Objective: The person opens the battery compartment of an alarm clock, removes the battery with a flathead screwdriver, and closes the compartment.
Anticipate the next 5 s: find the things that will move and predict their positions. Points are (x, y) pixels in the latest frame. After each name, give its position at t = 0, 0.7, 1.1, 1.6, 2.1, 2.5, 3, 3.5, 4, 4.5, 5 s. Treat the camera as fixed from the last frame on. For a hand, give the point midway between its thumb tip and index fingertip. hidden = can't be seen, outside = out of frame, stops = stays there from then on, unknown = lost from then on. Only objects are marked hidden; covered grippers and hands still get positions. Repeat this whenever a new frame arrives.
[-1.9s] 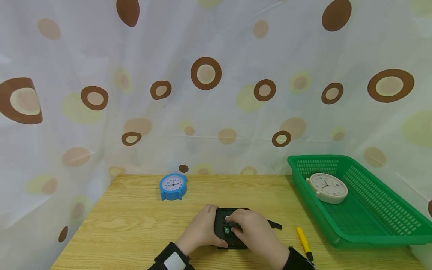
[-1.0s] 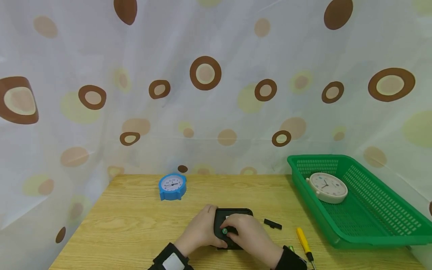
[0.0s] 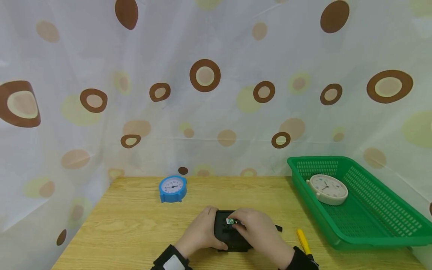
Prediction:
green AA battery: (233, 222) (270, 218) (280, 236) (284, 248) (285, 249) (286, 250) (287, 252) (288, 253) (286, 249) stops
green AA battery: (294, 254) (294, 254) (294, 254) (297, 261) (301, 264) hidden hidden hidden (303, 256) stops
black battery cover: (278, 228) (278, 228) (278, 228) (278, 228) (278, 228) (278, 228) (278, 228) (278, 228) (278, 228) (269, 225) (267, 226)
right hand: (236, 219) (268, 215) (276, 227) (283, 240) (284, 240) (285, 240) (284, 241) (285, 238) (278, 223) (274, 225) (274, 222)

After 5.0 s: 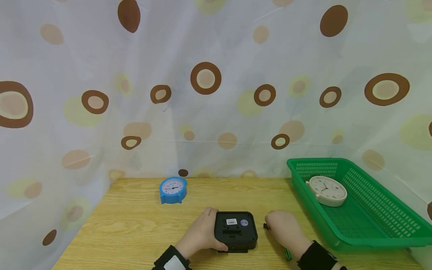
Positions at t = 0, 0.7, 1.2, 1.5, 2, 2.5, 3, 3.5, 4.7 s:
black battery cover: (267, 227) (268, 227) (262, 218) (250, 222) (229, 228) (228, 230) (227, 231) hidden hidden
right hand: (274, 223) (275, 223) (272, 218) (258, 219) (239, 228) (238, 231) (236, 231) (235, 231) (235, 234)

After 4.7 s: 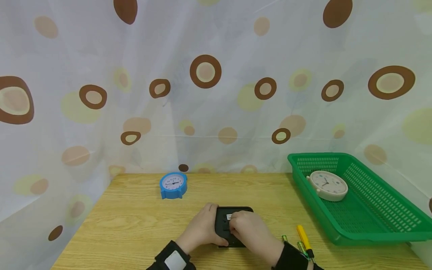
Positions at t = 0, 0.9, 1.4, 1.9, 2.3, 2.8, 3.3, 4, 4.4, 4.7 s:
right hand: (236, 229) (237, 226) (237, 226) (237, 226) (236, 229) (238, 231) (238, 230) (237, 224) (244, 209) (247, 218)

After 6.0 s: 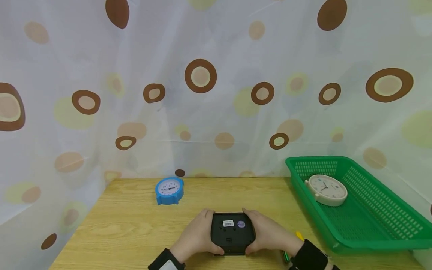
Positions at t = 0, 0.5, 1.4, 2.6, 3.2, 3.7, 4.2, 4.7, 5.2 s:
black square alarm clock: (233, 233) (233, 230) (229, 231) (227, 212) (222, 204) (218, 204) (216, 204) (211, 198) (209, 192)
left hand: (225, 228) (226, 227) (240, 219) (226, 202) (215, 204) (212, 206) (209, 206) (204, 198) (205, 196)
right hand: (246, 226) (247, 221) (239, 214) (241, 219) (246, 201) (242, 201) (237, 202) (232, 198) (227, 192)

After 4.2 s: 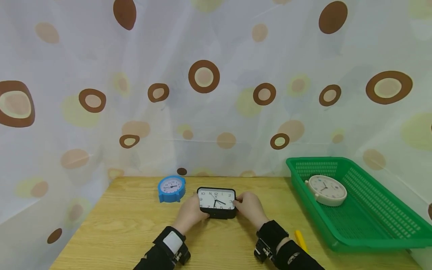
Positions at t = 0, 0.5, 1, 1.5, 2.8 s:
black square alarm clock: (217, 202) (212, 197) (210, 190) (208, 188) (207, 187)
left hand: (210, 204) (206, 196) stops
right hand: (238, 201) (233, 197) (228, 191) (226, 188) (226, 187)

